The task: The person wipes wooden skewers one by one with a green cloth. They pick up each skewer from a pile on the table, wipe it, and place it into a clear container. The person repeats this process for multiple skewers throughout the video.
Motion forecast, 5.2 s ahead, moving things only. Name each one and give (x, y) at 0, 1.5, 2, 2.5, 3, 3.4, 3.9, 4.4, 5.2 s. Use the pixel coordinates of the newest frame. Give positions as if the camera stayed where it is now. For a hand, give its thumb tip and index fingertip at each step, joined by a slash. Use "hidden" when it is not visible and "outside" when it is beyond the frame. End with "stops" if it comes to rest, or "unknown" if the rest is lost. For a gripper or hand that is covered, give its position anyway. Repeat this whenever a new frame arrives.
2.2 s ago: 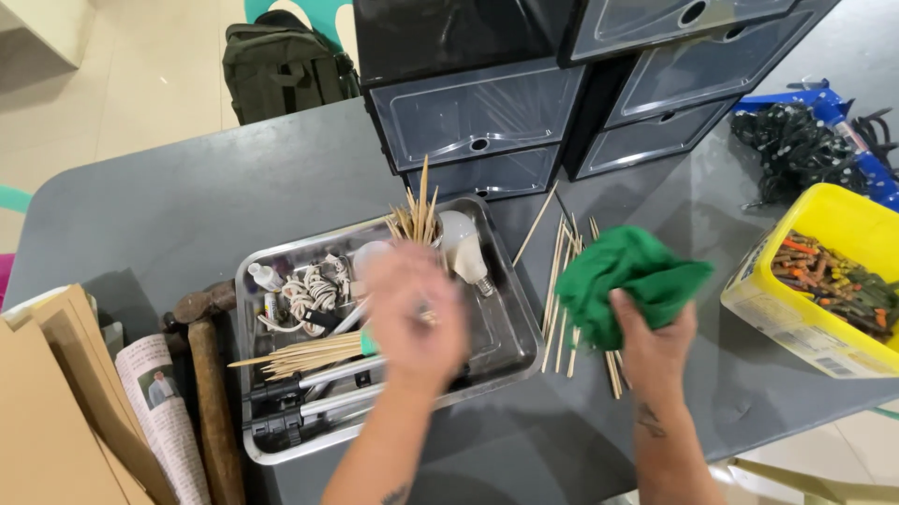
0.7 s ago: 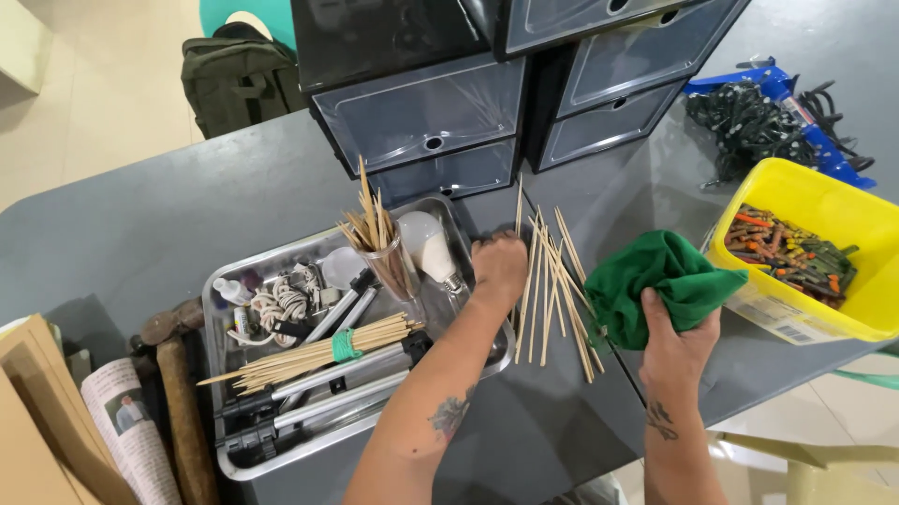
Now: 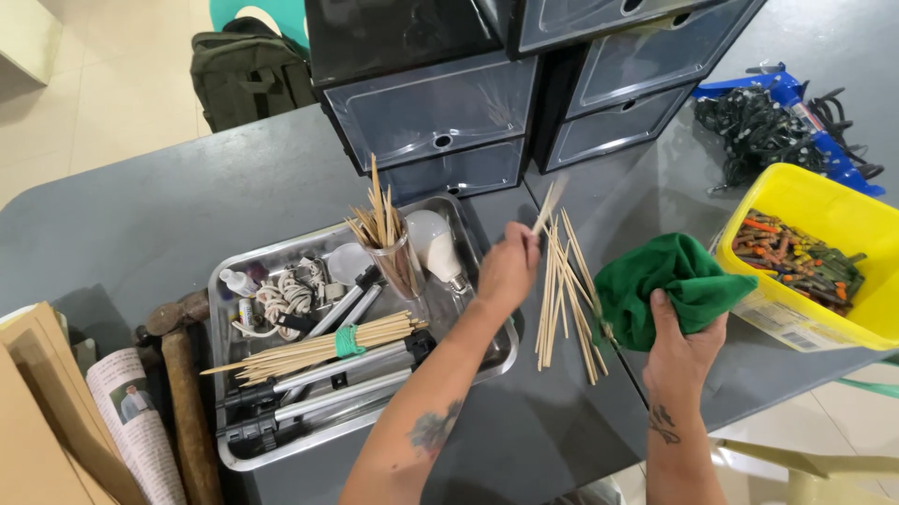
green cloth: (664, 288) (586, 287) (611, 286) (624, 288) (633, 288) (638, 290) (648, 287) (660, 296) (619, 285)
wooden skewer: (544, 216) (239, 269) (375, 206) (375, 206) (380, 209) (382, 213) hidden hidden hidden
wooden skewer: hidden (529, 238) (529, 238) (529, 238) (529, 238) (529, 238) (529, 238) (540, 225) (622, 273)
left hand: (534, 243)/(525, 237) (292, 261)/(272, 246) (380, 227)/(378, 223) (380, 235)/(377, 231) (389, 214)/(379, 197) (389, 218)/(391, 205) (536, 266)/(536, 246) (517, 260)/(512, 249) (558, 329)/(571, 319)
right hand: (655, 292)/(689, 272) (582, 299)/(599, 287) (608, 295)/(625, 286) (621, 295)/(642, 286) (628, 297)/(651, 284) (635, 297)/(658, 285) (645, 296)/(668, 281) (657, 303)/(682, 288) (616, 285)/(632, 269)

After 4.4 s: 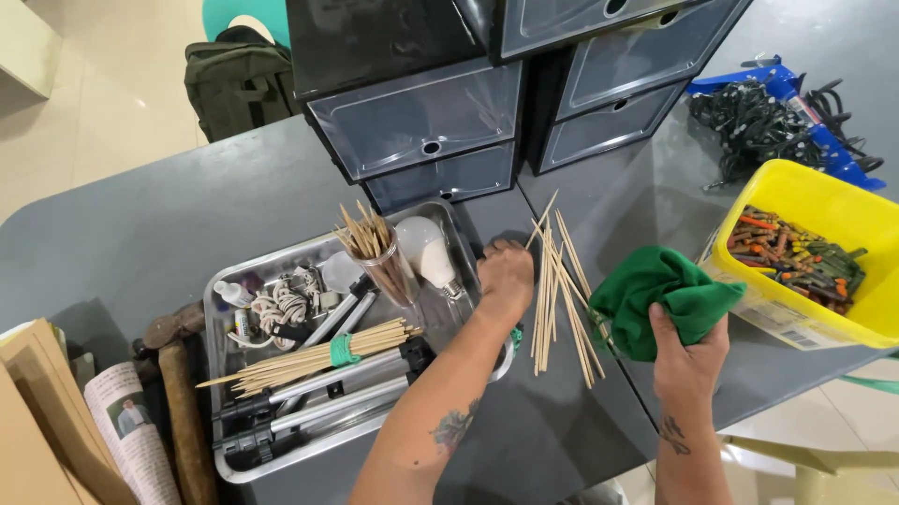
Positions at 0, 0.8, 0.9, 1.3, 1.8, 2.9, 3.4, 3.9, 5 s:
green cloth: (659, 299) (616, 288) (629, 280) (736, 276) (526, 337) (687, 291) (703, 296) (669, 291) (544, 330)
wooden skewer: (538, 227) (618, 277) (567, 320) (518, 236) (444, 294) hidden hidden hidden hidden
wooden skewer: hidden hidden hidden hidden hidden hidden (557, 288) (547, 275) (494, 301)
left hand: (516, 263)/(510, 252) (556, 334)/(568, 324) (545, 338)/(566, 319) (512, 307)/(514, 297) (432, 293)/(429, 280) (553, 308)/(543, 294) (568, 313)/(548, 308) (549, 297)/(535, 300) (482, 293)/(485, 281)
right hand: (655, 306)/(681, 290) (613, 289)/(629, 271) (632, 280)/(640, 260) (772, 306)/(779, 266) (523, 350)/(530, 340) (680, 293)/(719, 271) (693, 300)/(733, 277) (665, 297)/(694, 277) (529, 343)/(539, 311)

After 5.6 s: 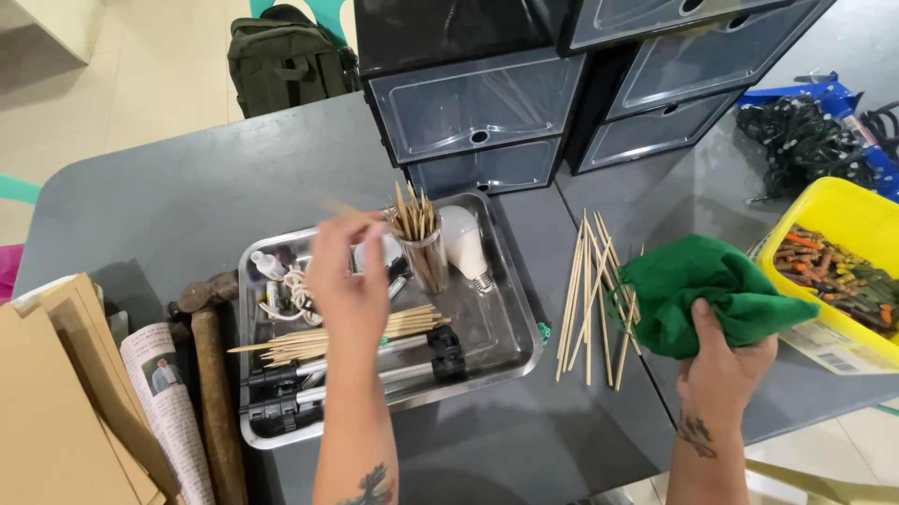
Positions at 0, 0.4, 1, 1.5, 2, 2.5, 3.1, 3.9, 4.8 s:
green cloth: (705, 295) (725, 298) (647, 298) (649, 295) (651, 294) (693, 299) (620, 328) (666, 310) (636, 309)
wooden skewer: (358, 215) (393, 221) hidden hidden hidden hidden hidden hidden hidden
wooden skewer: hidden hidden hidden (587, 283) (599, 273) (611, 343) (578, 280) (401, 221) hidden
left hand: (370, 225)/(368, 222) (399, 233)/(379, 218) (616, 334)/(613, 307) (584, 304)/(587, 276) (594, 304)/(587, 281) (611, 361)/(622, 346) (593, 310)/(595, 300) (418, 243)/(402, 221) (605, 348)/(604, 340)
right hand: (700, 302)/(724, 296) (721, 304)/(761, 287) (641, 299)/(667, 285) (641, 295)/(659, 285) (644, 294)/(660, 282) (690, 295)/(705, 281) (604, 340)/(615, 333) (661, 318)/(677, 309) (626, 331)/(657, 304)

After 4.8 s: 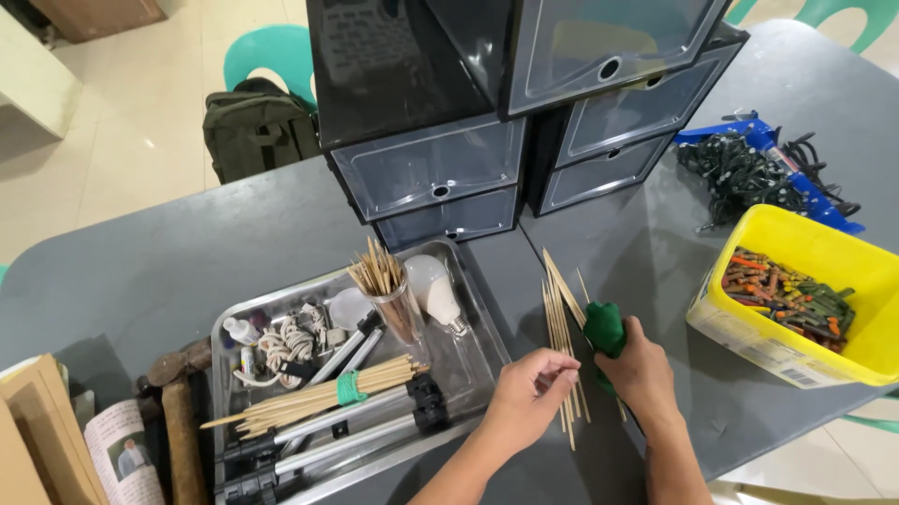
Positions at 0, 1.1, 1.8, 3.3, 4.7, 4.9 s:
green cloth: (605, 334) (604, 341) (697, 330) (639, 342) (598, 322) (603, 342)
wooden skewer: (586, 295) (599, 314) (615, 358) (374, 262) hidden hidden
left hand: (574, 375)/(573, 367) (573, 377)/(570, 367) (595, 373)/(593, 368) (380, 284)/(368, 276) (564, 349)/(525, 317) (563, 340)/(546, 317)
right hand: (598, 356)/(625, 327) (589, 347)/(596, 336) (673, 329)/(702, 310) (624, 348)/(636, 341) (586, 333)/(608, 301) (589, 355)/(594, 332)

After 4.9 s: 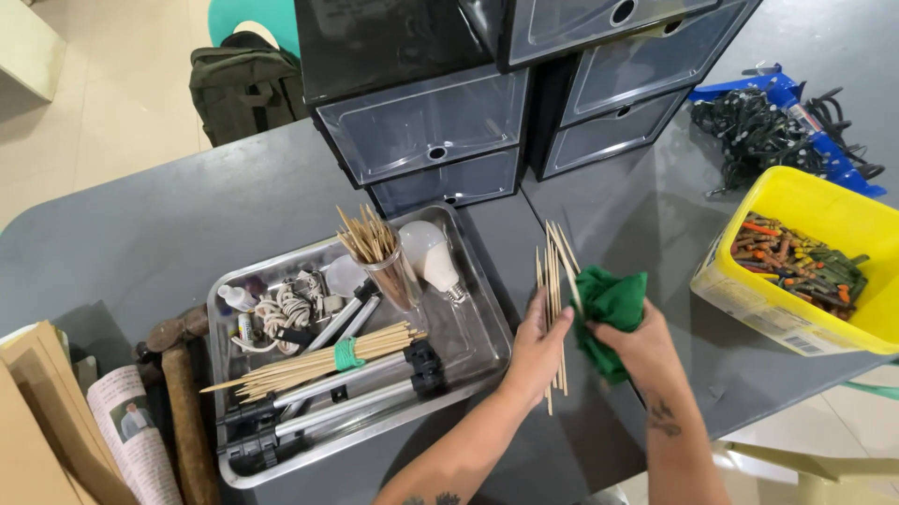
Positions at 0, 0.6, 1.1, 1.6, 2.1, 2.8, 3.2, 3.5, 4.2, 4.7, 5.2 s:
green cloth: (610, 313) (634, 290) (572, 340) (589, 325) (657, 314) (657, 294) (603, 303) (584, 339) (685, 281) (650, 307) (695, 308)
wooden skewer: (570, 278) (591, 322) (545, 278) (221, 339) (340, 238) hidden hidden hidden hidden hidden hidden
wooden skewer: hidden hidden hidden hidden (572, 276) (572, 276) (567, 261) (532, 272) (560, 309) (568, 338) (209, 383)
left hand: (568, 311)/(552, 287) (579, 339)/(582, 335) (539, 326)/(547, 303) (298, 292)/(270, 291) (363, 247)/(354, 238) (406, 291)/(396, 285) (542, 323)/(543, 310) (556, 318)/(553, 301) (565, 349)/(574, 337) (558, 350)/(563, 339) (291, 308)/(274, 308)
right hand: (595, 326)/(601, 302) (643, 287)/(658, 274) (552, 347)/(551, 326) (575, 334)/(581, 324) (641, 321)/(653, 312) (650, 294)/(680, 278) (599, 315)/(617, 288) (576, 349)/(585, 317) (683, 285)/(702, 263) (632, 304)/(654, 281) (676, 311)/(697, 292)

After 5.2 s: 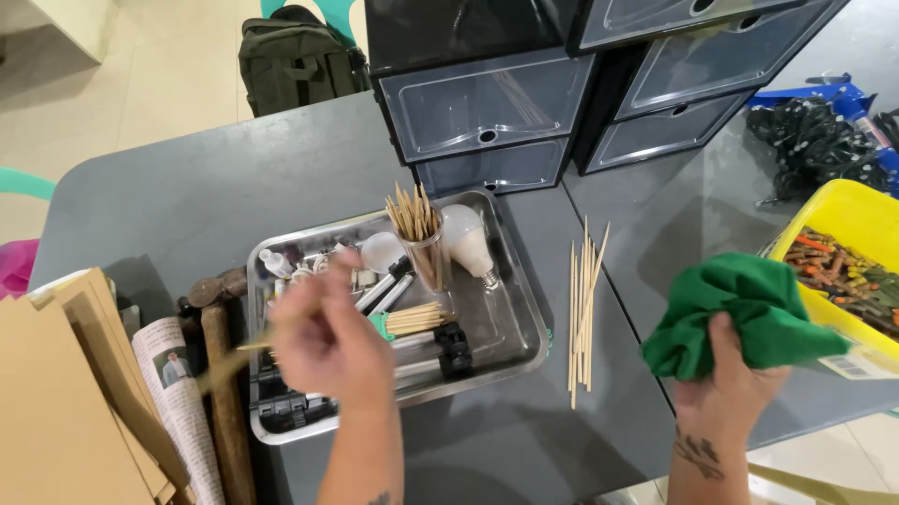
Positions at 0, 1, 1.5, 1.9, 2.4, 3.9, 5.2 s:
green cloth: (736, 317) (707, 323) (707, 321) (724, 333) (639, 316) (575, 322) (613, 306)
wooden skewer: (253, 351) (387, 220) hidden hidden hidden hidden hidden
wooden skewer: (594, 272) (594, 272) (594, 272) (598, 270) (673, 275) (567, 284) (394, 228)
left hand: (334, 284)/(319, 282) (405, 227)/(393, 225) (564, 324)/(558, 309) (576, 327)/(568, 321) (600, 363)/(599, 348) (553, 303)/(545, 270) (389, 222)/(398, 211)
right hand: (715, 319)/(739, 301) (682, 324)/(705, 303) (684, 317)/(699, 306) (699, 330)/(723, 305) (639, 315)/(644, 300) (568, 324)/(570, 314) (605, 306)/(631, 295)

